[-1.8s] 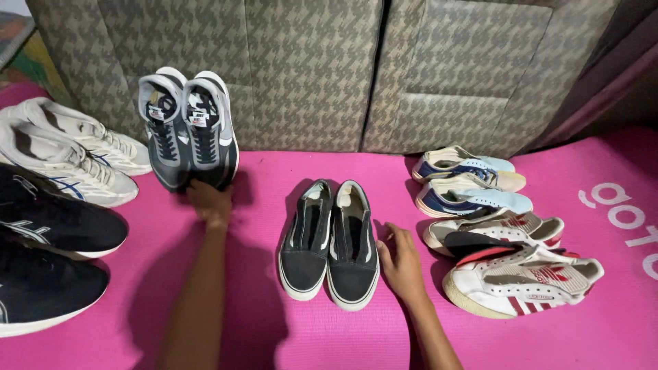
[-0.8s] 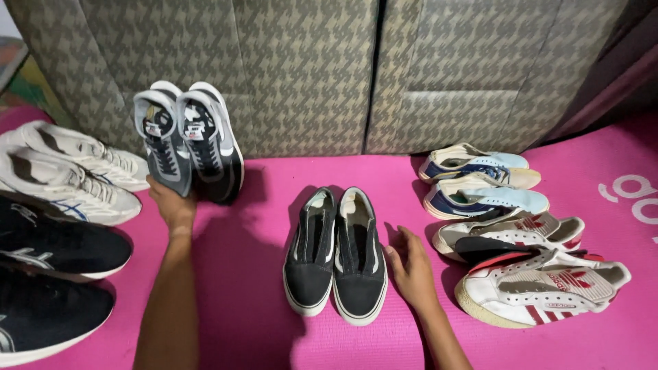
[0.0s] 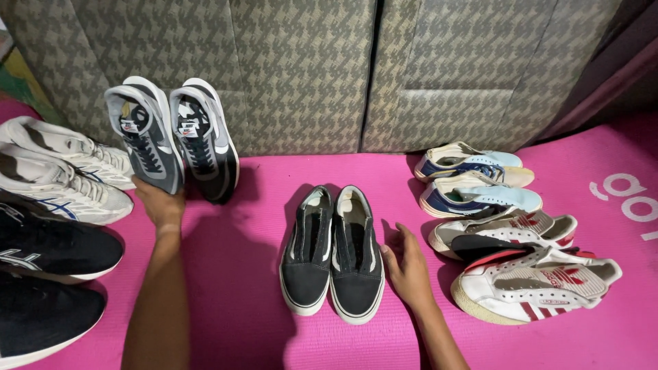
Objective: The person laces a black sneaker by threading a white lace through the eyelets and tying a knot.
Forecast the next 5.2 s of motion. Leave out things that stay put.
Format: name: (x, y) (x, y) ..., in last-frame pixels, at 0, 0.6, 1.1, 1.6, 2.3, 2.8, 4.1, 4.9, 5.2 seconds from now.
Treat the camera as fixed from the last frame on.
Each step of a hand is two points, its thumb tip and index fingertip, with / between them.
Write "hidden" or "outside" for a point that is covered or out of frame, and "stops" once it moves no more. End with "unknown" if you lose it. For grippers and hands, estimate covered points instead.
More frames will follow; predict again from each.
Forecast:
left hand: (186, 187)/(131, 176) (251, 172)/(187, 171) (235, 178)/(186, 168) (244, 185)/(184, 173) (337, 264)/(334, 246) (343, 283)/(344, 271) (299, 230)/(295, 200) (309, 223)/(314, 202) (301, 231)/(307, 229)
right hand: (383, 248)/(397, 225) (383, 243)/(396, 219) (383, 243)/(396, 219) (381, 243)/(394, 218) (361, 219)/(355, 206) (345, 250)/(345, 226) (293, 202)/(293, 204) (304, 198)/(298, 197) (308, 215)/(298, 207)

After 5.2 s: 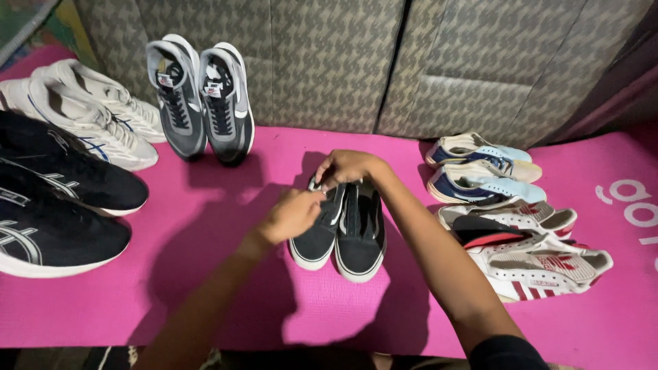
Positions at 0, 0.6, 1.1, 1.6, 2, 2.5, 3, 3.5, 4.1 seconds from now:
black Vans sneaker with greenish heel lining: (319, 221) (322, 208) (324, 208) (327, 208) (323, 210) (325, 207) (328, 169) (342, 144) (340, 145)
white shoelace: hidden hidden (362, 136) (412, 214) (409, 225) (408, 216) stops
white shoelace: hidden hidden (362, 136) (412, 214) (409, 225) (408, 216) stops
left hand: (318, 209)/(324, 209) (326, 221)/(326, 212) (328, 225)/(323, 219) (318, 186)/(318, 174) (332, 183)/(339, 175) (341, 246)/(306, 203) (316, 196)/(310, 157) (325, 167)/(331, 134) (358, 226)/(343, 198)
right hand: (326, 196)/(317, 187) (324, 199)/(323, 196) (374, 134)/(373, 129) (415, 212)/(413, 206) (408, 223)/(399, 212) (381, 206)/(366, 181) (391, 212)/(391, 182) (392, 212)/(392, 195) (374, 237)/(371, 221)

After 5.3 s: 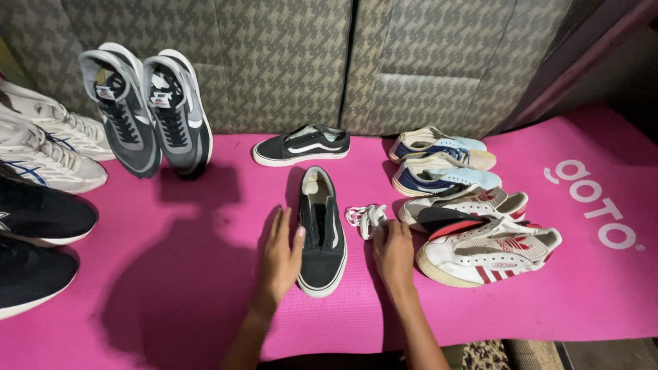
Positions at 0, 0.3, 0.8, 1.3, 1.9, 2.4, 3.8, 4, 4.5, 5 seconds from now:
white shoelace: (367, 218) (366, 218) (365, 189) (259, 134) (269, 212) (299, 209) (246, 124) (205, 117) (199, 174) (156, 193)
white shoelace: (367, 218) (366, 218) (361, 194) (245, 135) (252, 215) (180, 227) (175, 184) (138, 195) (109, 207) (131, 232)
left hand: (301, 224)/(289, 202) (297, 222)/(287, 199) (374, 160)/(371, 173) (128, 88)/(131, 119) (174, 214)/(174, 216) (276, 212)/(278, 188) (81, 47)/(92, 64) outside (56, 79)/(72, 87) (140, 126)/(142, 119)
right hand: (376, 229)/(383, 227) (385, 201)/(384, 198) (387, 132)/(380, 137) (395, 157)/(393, 177) (398, 192)/(377, 195) (343, 231)/(338, 204) (373, 182)/(359, 179) (386, 185)/(381, 195) (324, 143)/(313, 148) (209, 167)/(198, 140)

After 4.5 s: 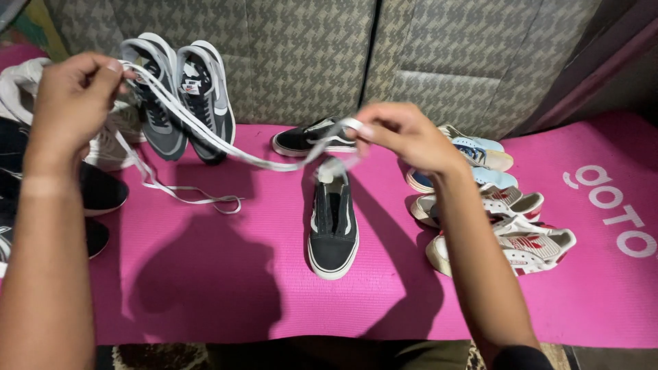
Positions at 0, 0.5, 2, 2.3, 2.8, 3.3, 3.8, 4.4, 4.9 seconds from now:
white shoelace: (242, 154) (200, 170) hidden (400, 145) (349, 194) (349, 194) (349, 194) (349, 194) (380, 195)
white shoelace: (159, 180) (193, 194) (215, 190) (206, 197) stops
left hand: (118, 64)/(131, 72) (189, 109)/(190, 103) (215, 178)/(217, 186) (250, 173)/(240, 177) (328, 238)/(308, 200) (321, 240)/(315, 212) (325, 242)/(311, 212) (327, 242)/(315, 208) (321, 243)/(307, 211)
right hand: (358, 131)/(346, 136) (246, 151)/(237, 126) unknown

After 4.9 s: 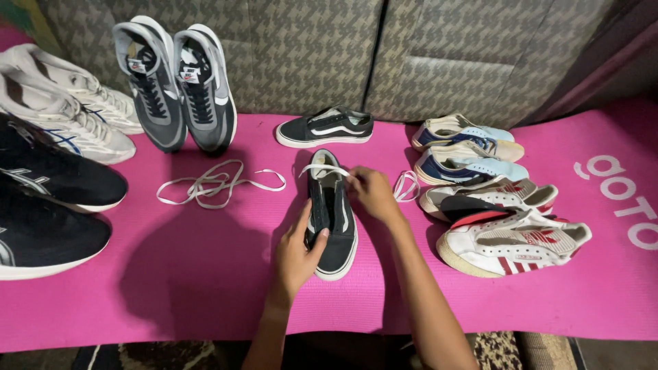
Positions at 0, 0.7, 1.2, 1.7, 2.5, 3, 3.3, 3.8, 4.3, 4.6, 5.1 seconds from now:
white shoelace: (396, 185) (400, 194) (376, 203) (378, 208) (383, 207) (385, 206) (385, 206) (387, 208) (385, 203) stops
left hand: (324, 232)/(310, 199) (311, 228)/(310, 203) (338, 239)/(346, 227) (321, 244)/(327, 240) (312, 224)/(318, 219) (320, 221)/(322, 216) (314, 226)/(327, 211) (308, 249)/(309, 233) (299, 253)/(309, 230) (300, 255)/(314, 235) (300, 256)/(314, 235)
right hand: (345, 178)/(343, 176) (364, 207)/(370, 203) (355, 235)/(350, 229) (338, 244)/(334, 242) (327, 231)/(328, 230) (316, 234)/(323, 234) (315, 236)/(325, 229) (315, 235)/(317, 227) (322, 229)/(321, 220) (329, 223)/(316, 216) (321, 230)/(315, 230)

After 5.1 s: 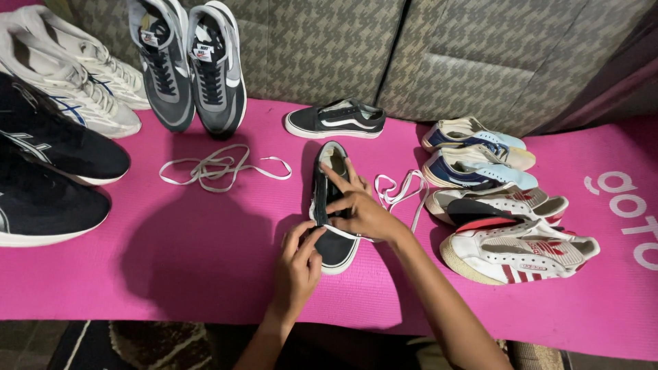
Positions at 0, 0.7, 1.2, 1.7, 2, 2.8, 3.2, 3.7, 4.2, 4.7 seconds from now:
white shoelace: (399, 200) (401, 201) (394, 214) (384, 202) (370, 210) (392, 201) (393, 204) (393, 201) (395, 198) (363, 224)
left hand: (308, 247)/(323, 228) (307, 250)/(324, 230) (310, 252)/(327, 233) (311, 251)/(326, 232) (311, 252)/(327, 232) (309, 250)/(317, 222) (333, 237)/(339, 220) (330, 226)/(332, 224) (349, 231)/(345, 229) (315, 224)/(323, 210)
right hand: (330, 224)/(324, 223) (329, 227)/(331, 225) (338, 208)/(333, 200) (340, 121)/(334, 124) (302, 150)/(283, 142) (351, 231)/(351, 223) (356, 228)/(356, 233) (362, 233)/(362, 236) (355, 230)/(356, 236) (364, 231)/(366, 238)

